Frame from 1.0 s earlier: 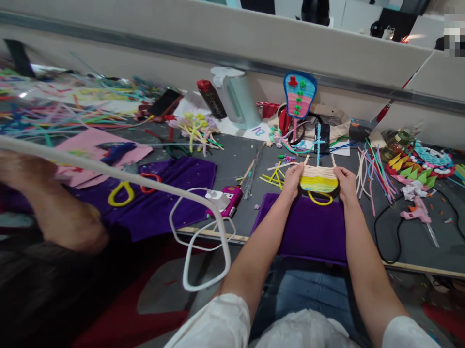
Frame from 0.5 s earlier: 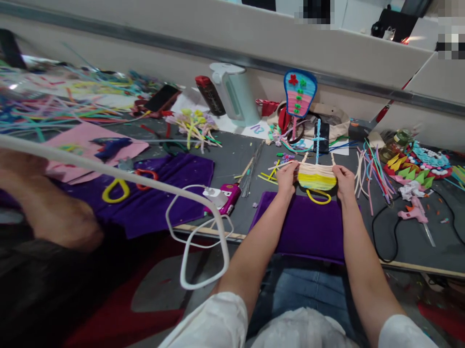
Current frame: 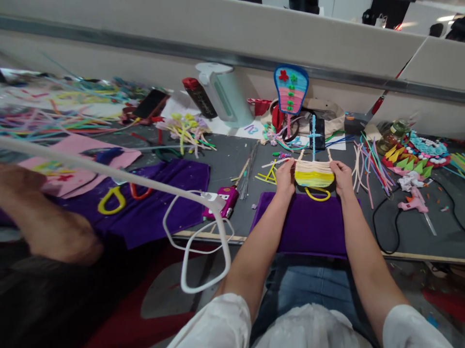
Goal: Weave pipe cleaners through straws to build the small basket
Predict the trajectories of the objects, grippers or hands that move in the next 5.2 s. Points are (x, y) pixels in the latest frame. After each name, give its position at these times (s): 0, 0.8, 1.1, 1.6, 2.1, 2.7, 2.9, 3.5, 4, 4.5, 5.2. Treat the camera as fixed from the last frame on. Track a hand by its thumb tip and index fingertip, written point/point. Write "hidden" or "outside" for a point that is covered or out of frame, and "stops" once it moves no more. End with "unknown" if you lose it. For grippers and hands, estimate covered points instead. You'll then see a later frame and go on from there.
left hand: (296, 158)/(296, 162) (303, 161)/(302, 166) (304, 162)/(302, 166) (304, 162)/(302, 167) (304, 160)/(305, 164) (306, 163)/(304, 166) (306, 164)/(302, 166) (303, 163)/(303, 165) (307, 164)/(304, 163) (310, 165)/(307, 165) (314, 166)/(312, 166)
right hand: (330, 163)/(329, 164) (314, 169)/(311, 167) (313, 170)/(309, 167) (313, 169)/(310, 166) (320, 166)/(320, 162) (320, 166)/(322, 161) (320, 166)/(321, 161) (319, 166)/(319, 161) (319, 166)/(319, 160) (321, 165)/(322, 158) (322, 163)/(319, 164)

